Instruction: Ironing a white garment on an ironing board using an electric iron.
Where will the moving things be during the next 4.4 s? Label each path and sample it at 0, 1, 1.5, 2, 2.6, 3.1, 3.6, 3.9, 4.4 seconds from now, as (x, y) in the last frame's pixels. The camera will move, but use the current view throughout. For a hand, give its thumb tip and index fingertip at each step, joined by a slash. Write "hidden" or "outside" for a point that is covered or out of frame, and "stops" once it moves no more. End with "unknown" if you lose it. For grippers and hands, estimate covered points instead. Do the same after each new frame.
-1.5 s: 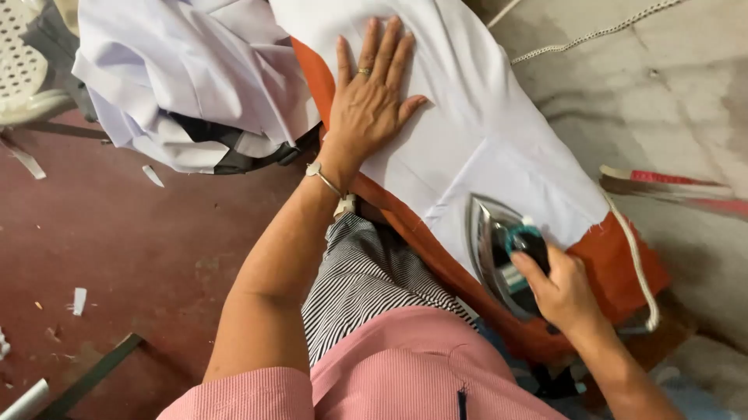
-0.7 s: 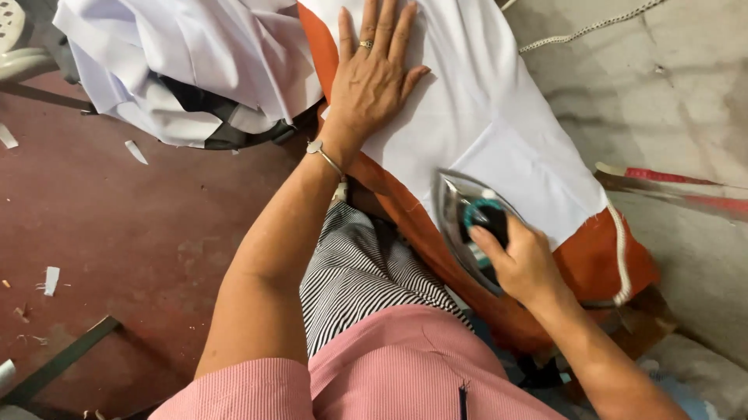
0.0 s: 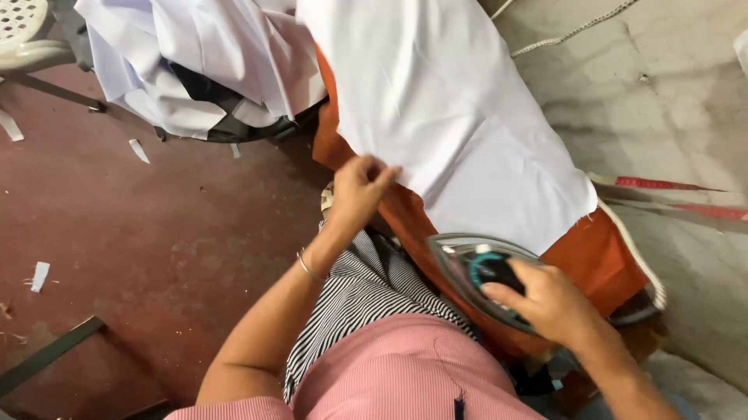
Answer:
black and teal electric iron: (491, 278) (480, 227) (499, 245) (394, 116) (374, 116) (322, 70) (532, 252) (504, 219) (484, 213)
white garment panel with pocket: (444, 111) (448, 91) (451, 96) (473, 90) (473, 90) (473, 90) (443, 109) (441, 99) (449, 98)
left hand: (398, 170)/(386, 175) (401, 9)/outside outside outside outside outside (433, 202)/(418, 214) (432, 194)/(425, 207) (422, 199)/(420, 203)
right hand: (483, 289)/(503, 282) (483, 220)/(493, 240) (509, 247)/(514, 254) (389, 91)/(414, 110) (368, 95)/(394, 108) (316, 13)/(349, 63) (551, 228)/(549, 252) (518, 190)/(529, 227) (487, 192)/(508, 229)

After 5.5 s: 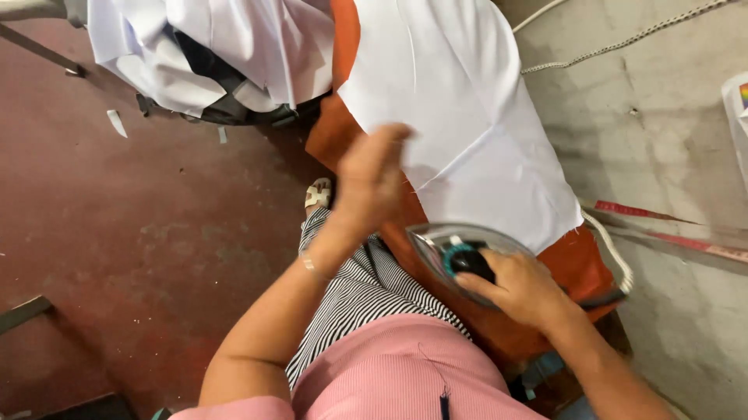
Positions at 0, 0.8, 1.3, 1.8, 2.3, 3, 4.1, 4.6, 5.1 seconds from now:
black and teal electric iron: (467, 262) (473, 212) (444, 205) (444, 184) (429, 67) outside (546, 235) (456, 222) (601, 348)
white garment panel with pocket: (450, 111) (450, 111) (450, 111) (448, 86) (444, 83) (438, 119) (443, 102) (443, 102) (452, 150)
left hand: (401, 151)/(414, 136) (410, 184)/(360, 132) (408, 169)/(390, 145) (380, 104)/(350, 89) (389, 126)/(385, 134) (386, 130)/(391, 137) (432, 237)/(439, 181) (418, 154)/(430, 108) (502, 251)/(520, 198)
right hand: (455, 272)/(477, 269) (479, 185)/(494, 228) (442, 177)/(467, 212) (443, 151)/(463, 186) (437, 12)/(446, 66) outside (568, 196)/(557, 224) (450, 197)/(467, 228) (615, 332)/(625, 373)

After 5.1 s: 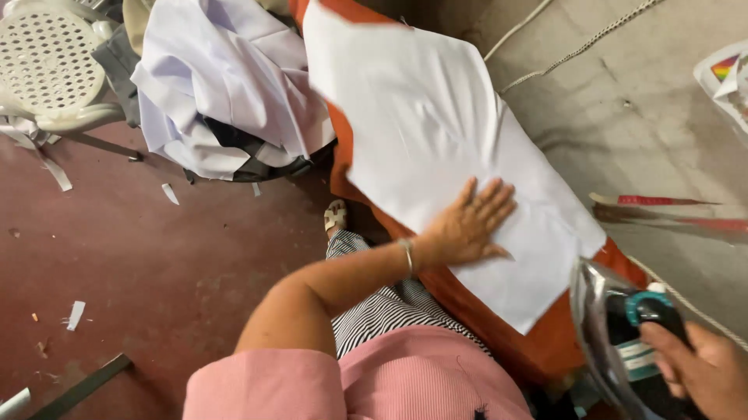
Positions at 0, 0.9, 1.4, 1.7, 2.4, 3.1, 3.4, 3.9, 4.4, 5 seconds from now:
black and teal electric iron: (633, 344) (428, 200) (415, 177) (374, 124) (363, 114) (391, 152) (387, 139) (323, 105) (345, 113) (364, 119)
white garment panel with pocket: (450, 169) (462, 150) (460, 133) (472, 121) (464, 116) (458, 122) (457, 116) (423, 89) (431, 73) (464, 125)
left hand: (510, 256)/(518, 204) (353, 122)/(345, 121) (330, 116)/(323, 119) (333, 114)/(327, 118) (335, 113)/(329, 119) (336, 119)/(331, 123) (340, 121)/(335, 125) (359, 113)/(349, 109) (358, 109)/(347, 107) (343, 102)/(348, 102)
right hand: (644, 325)/(665, 369) (423, 170)/(447, 205) (414, 150)/(436, 186) (373, 94)/(397, 131) (363, 90)/(389, 126) (393, 133)/(416, 164) (390, 118)/(411, 152) (256, 59)/(261, 48) unknown

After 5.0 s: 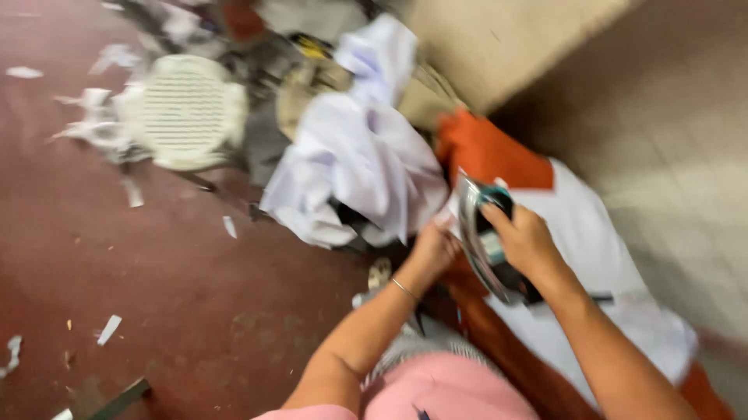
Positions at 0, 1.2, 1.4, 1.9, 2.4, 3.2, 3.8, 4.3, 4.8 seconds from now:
black and teal electric iron: (493, 239) outside outside hidden hidden hidden hidden outside outside
white garment panel with pocket: (579, 257) (553, 266) (596, 289) (474, 185) (383, 107) (375, 94) stops
large white sewn garment: (339, 169) (339, 169) (339, 169) (339, 169) (339, 169) (320, 192) (284, 142) (470, 216) (637, 268)
small white interfacing fabric piece: (373, 230) (373, 230) (373, 230) (373, 230) (373, 230) (381, 230) (481, 363) outside outside
left hand: (460, 208)/(464, 208) (508, 234)/(500, 220) (531, 196)/(527, 193) unknown
right hand: (486, 207)/(497, 224) outside (693, 386)/(676, 402) unknown

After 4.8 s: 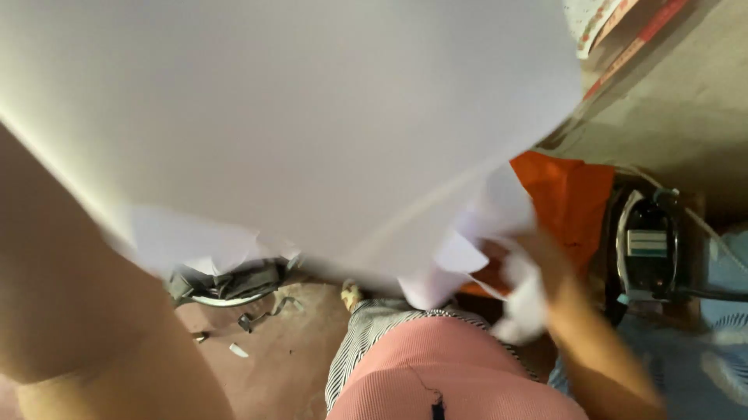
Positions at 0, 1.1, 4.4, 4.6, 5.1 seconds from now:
large white sewn garment: (316, 140) (399, 189) (431, 175) (444, 178) (442, 186)
small white interfacing fabric piece: (522, 297) (511, 290) (583, 161) (573, 282) (545, 250)
left hand: (211, 146)/(190, 150) (385, 220)/(399, 211) (396, 186)/(385, 153) (400, 190)/(383, 154) (391, 174)/(367, 142)
right hand: (503, 225)/(501, 230) (525, 241)/(531, 241) (597, 136)/(622, 126) (570, 231)/(585, 238) (563, 204)/(579, 213)

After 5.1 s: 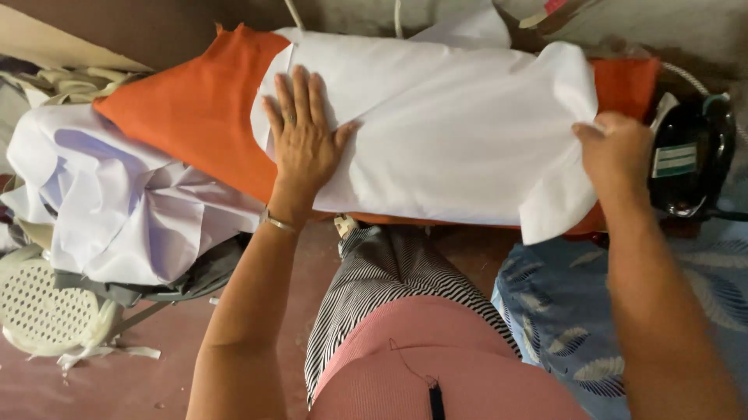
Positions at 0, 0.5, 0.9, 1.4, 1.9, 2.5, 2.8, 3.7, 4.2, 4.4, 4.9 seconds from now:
small white interfacing fabric piece: (559, 192) (590, 152) (483, 148) (485, 170) (453, 167) (435, 184) (444, 196) (487, 183) (472, 190) (441, 161) (456, 157)
left hand: (360, 121)/(313, 72) (367, 94)/(321, 43) (433, 155)/(427, 112) (434, 160)/(449, 147) (416, 155)/(414, 144) (455, 192)/(447, 198) (452, 198)/(446, 200) (481, 169)/(454, 141) (474, 167)/(492, 127) (430, 145)/(442, 114) (397, 144)/(394, 97)
right hand: (575, 124)/(593, 133) (625, 92)/(628, 76) (530, 119)/(535, 100) (522, 157)/(538, 133) (492, 188)/(500, 171) (429, 233)/(449, 186) (460, 209)/(453, 192) (500, 187)/(501, 168) (545, 194)/(516, 201) (504, 175)/(486, 145) (503, 160)/(515, 139)

